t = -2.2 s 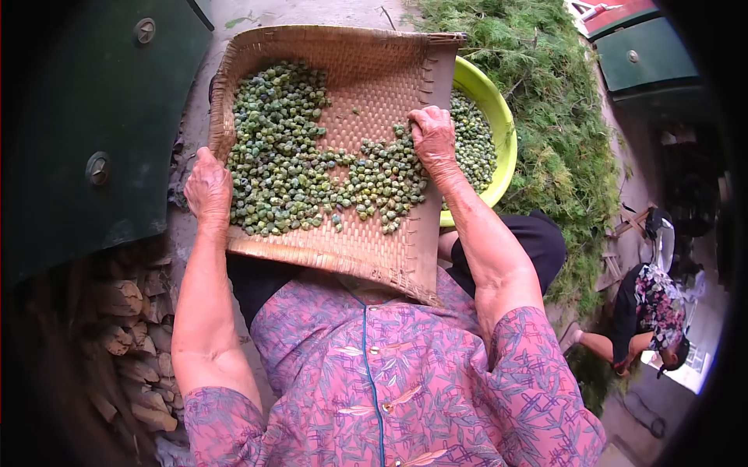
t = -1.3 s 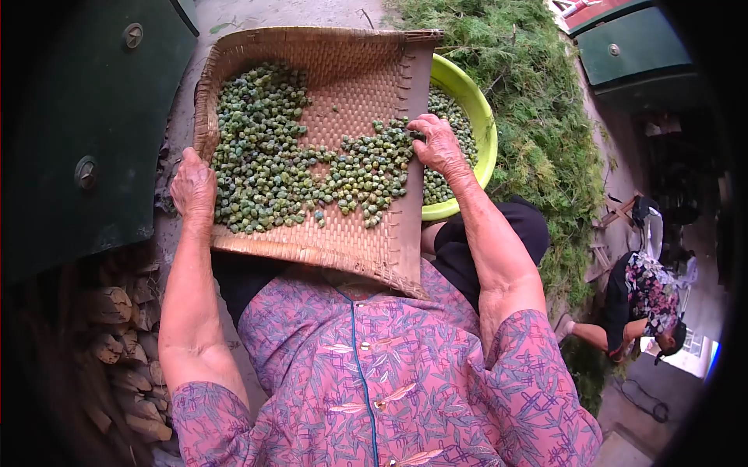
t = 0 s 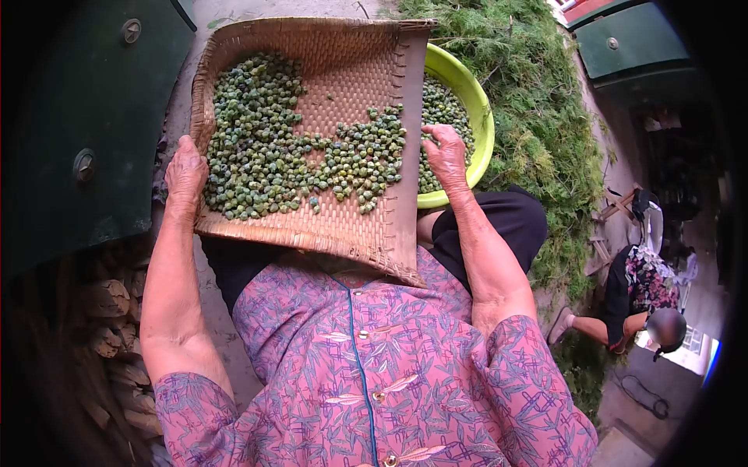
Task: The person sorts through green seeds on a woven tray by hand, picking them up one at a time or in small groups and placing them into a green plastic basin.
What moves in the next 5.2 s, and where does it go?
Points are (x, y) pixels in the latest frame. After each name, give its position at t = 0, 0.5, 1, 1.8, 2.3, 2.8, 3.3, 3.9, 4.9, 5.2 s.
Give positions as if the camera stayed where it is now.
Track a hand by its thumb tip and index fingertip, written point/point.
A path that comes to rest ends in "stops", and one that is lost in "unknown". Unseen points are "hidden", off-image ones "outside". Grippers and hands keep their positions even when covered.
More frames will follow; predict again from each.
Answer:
right hand: (427, 143)/(423, 129) (406, 144)/(402, 134) (438, 119)/(441, 105) (413, 134)/(418, 125) (403, 112)/(392, 105) (435, 109)/(436, 100) (388, 111)/(385, 109) (370, 106)/(369, 103) (457, 89)/(453, 77) (380, 86)/(377, 80)

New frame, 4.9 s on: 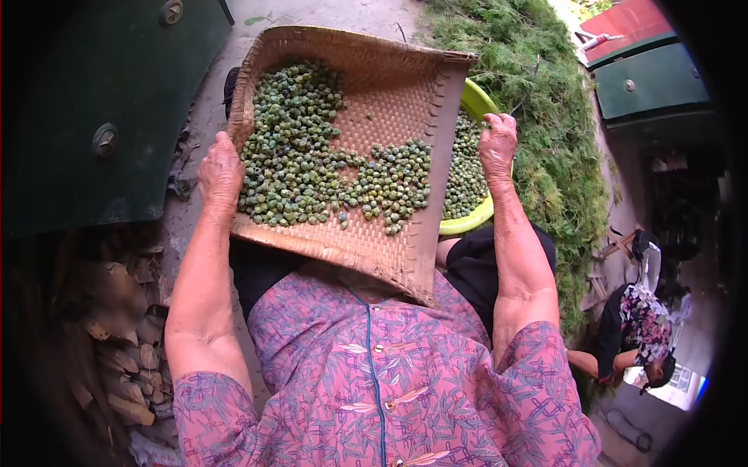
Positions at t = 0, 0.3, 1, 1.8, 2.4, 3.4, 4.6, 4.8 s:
right hand: (490, 128)/(488, 115) (419, 115)/(417, 108) (355, 141)/(354, 139) (350, 144)/(342, 137) (343, 152)/(345, 144) (355, 162)/(352, 156) (371, 148)/(370, 143) (362, 150)/(363, 143)

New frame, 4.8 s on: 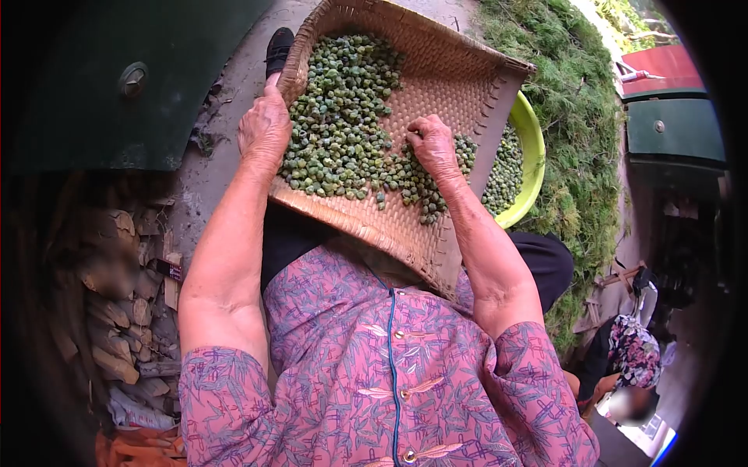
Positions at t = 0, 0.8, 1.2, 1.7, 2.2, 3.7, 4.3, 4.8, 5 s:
left hand: (272, 111)/(269, 101) (272, 111)/(270, 101) (273, 111)/(270, 101) (273, 111)/(270, 101) (276, 103)/(270, 100) (273, 108)/(270, 104) (274, 111)/(271, 102) (286, 104)/(285, 80) (357, 131)/(364, 122)
right hand: (413, 134)/(414, 128) (405, 149)/(406, 139) (392, 146)/(391, 138) (511, 150)/(510, 137) (432, 143)/(432, 131) (453, 158)/(456, 149) (449, 158)/(453, 151) (548, 170)/(548, 157) (551, 163)/(551, 154)

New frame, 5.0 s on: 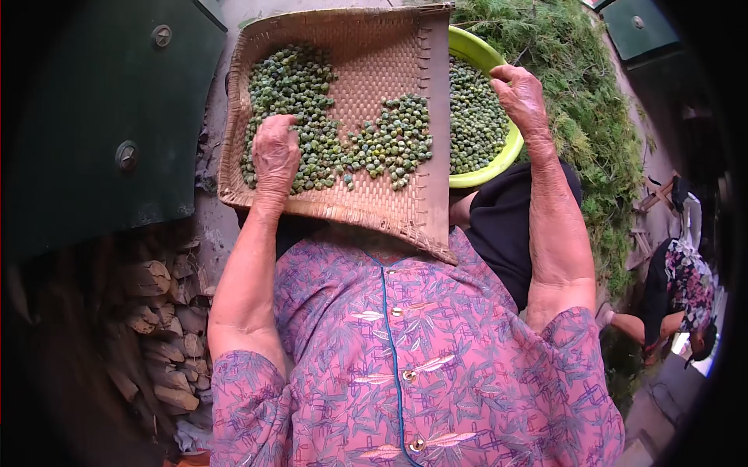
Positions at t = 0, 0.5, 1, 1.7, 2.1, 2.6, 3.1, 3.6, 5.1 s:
left hand: (289, 130)/(293, 121) (385, 105)/(383, 99) (381, 98)/(378, 93) (387, 100)/(389, 95) (451, 66)/(446, 62) (404, 95)/(403, 88) (423, 101)/(416, 89) (448, 105)/(445, 87) (408, 121)/(407, 107)
right hand: (493, 80)/(492, 72) (473, 51)/(472, 44) (491, 43)/(488, 36) (498, 40)/(494, 33) stops

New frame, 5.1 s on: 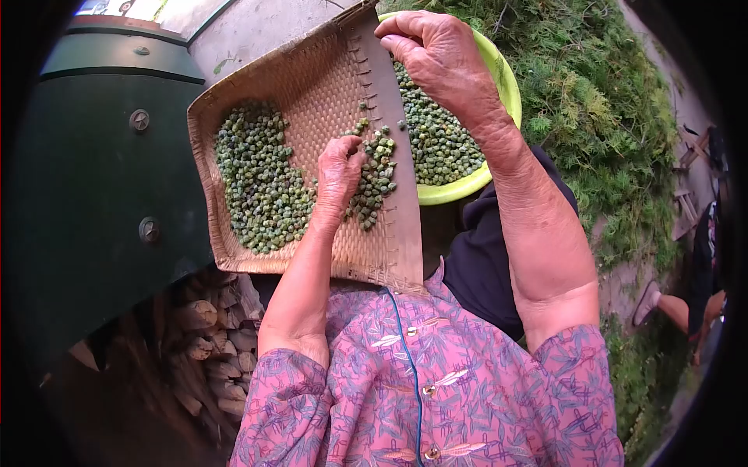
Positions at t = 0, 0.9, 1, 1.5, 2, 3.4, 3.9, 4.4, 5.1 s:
left hand: (360, 156)/(356, 139) (369, 156)/(372, 134) (350, 159)/(348, 136) (342, 159)/(328, 140) (341, 193)/(329, 173) (353, 136)/(347, 115) (356, 127)/(341, 104) (374, 114)/(365, 96) (369, 139)/(355, 116)
right hand: (387, 39)/(384, 31) (378, 41)/(372, 38) (378, 41)/(371, 39) (370, 53)/(369, 43) (368, 55)/(369, 45) (374, 51)/(372, 43) (375, 48)/(373, 39) (376, 47)/(374, 38) (380, 45)/(376, 36)

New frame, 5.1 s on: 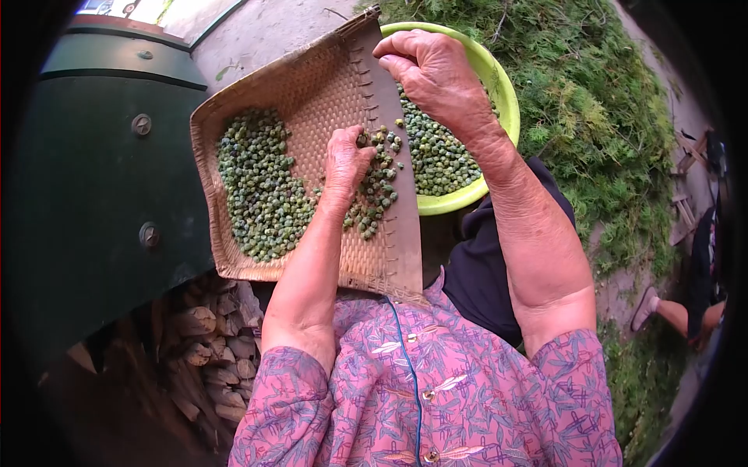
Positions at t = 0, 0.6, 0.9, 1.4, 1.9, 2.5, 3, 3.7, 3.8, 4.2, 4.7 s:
left hand: (370, 150)/(357, 127) (386, 145)/(376, 121) (402, 143)/(398, 114) (388, 178)/(357, 146) (402, 160)/(396, 133) (333, 181)/(329, 165) (335, 175)/(342, 155) (374, 188)/(357, 161) (382, 181)/(365, 154) (391, 168)/(383, 140) (369, 234)/(348, 202)
right hand: (384, 59)/(379, 50) (383, 61)/(380, 52) (386, 60)/(384, 52) (386, 63)/(383, 53) (384, 66)/(382, 56) (380, 68)/(379, 59) (381, 70)/(379, 61) (385, 69)/(383, 60) (385, 68)/(384, 59) (389, 66)/(387, 57) (393, 67)/(385, 65)

